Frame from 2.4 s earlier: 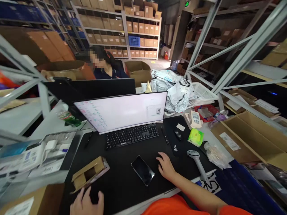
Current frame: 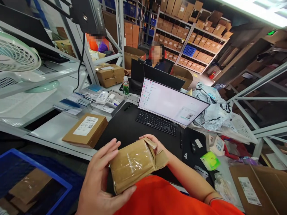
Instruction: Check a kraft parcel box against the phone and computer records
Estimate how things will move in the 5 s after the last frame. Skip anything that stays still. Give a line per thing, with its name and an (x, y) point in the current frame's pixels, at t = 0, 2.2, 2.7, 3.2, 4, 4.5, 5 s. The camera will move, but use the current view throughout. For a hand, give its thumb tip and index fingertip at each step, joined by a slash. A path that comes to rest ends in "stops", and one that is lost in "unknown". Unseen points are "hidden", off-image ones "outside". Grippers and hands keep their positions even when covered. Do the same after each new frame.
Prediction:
small taped kraft parcel box: (136, 164) (127, 145) (115, 149) (126, 165) outside outside hidden
right hand: (148, 163)/(141, 137) (142, 159)/(144, 156) (139, 160)/(142, 158) (140, 142)/(143, 147) outside/(183, 200) unknown

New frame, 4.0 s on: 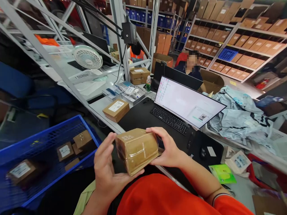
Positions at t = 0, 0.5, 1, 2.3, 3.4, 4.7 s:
small taped kraft parcel box: (137, 150) (128, 198) outside outside (70, 201) (94, 177)
left hand: (141, 168)/(109, 144) outside/(99, 184) outside outside outside (82, 203)/(73, 195)
right hand: (145, 162)/(150, 129) outside/(137, 178) outside (91, 214)/(87, 179) (98, 208)/(107, 159) (117, 183)/(121, 150)

